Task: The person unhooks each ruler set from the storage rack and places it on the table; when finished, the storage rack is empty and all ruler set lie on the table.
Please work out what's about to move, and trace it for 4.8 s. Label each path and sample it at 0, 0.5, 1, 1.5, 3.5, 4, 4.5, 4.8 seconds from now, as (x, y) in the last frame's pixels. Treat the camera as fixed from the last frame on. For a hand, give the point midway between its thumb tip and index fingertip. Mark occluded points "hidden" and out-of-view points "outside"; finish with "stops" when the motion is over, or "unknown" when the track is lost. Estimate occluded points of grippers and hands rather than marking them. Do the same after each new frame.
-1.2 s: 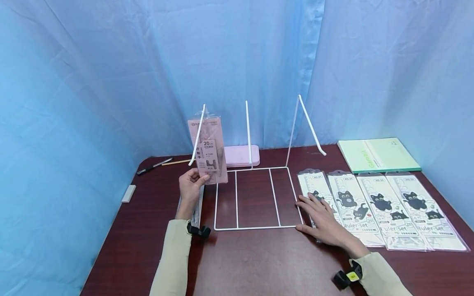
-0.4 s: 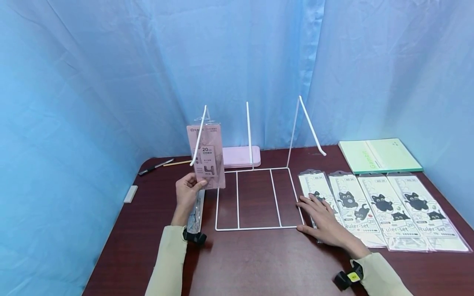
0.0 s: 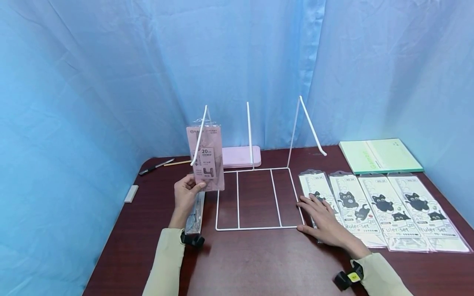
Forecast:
pink ruler set: (206, 158) (204, 163) (202, 167) (202, 170) (197, 186) (197, 188) stops
left hand: (209, 179) (207, 185) (204, 189) (204, 191) (200, 204) (200, 207) stops

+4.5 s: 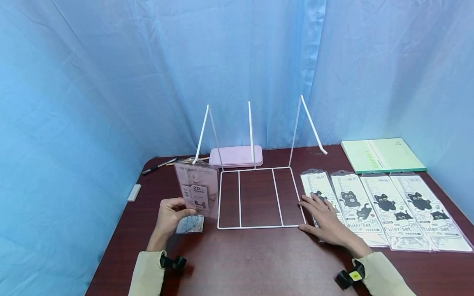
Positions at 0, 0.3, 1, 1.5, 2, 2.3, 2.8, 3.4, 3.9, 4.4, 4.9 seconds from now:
pink ruler set: (198, 190) (198, 190) (169, 185) (142, 180) (140, 179) (148, 186) (158, 196) (166, 201) (166, 202) (167, 202) hidden
left hand: (201, 207) (200, 208) (182, 203) (157, 201) (146, 202) (149, 207) (156, 212) (159, 214) stops

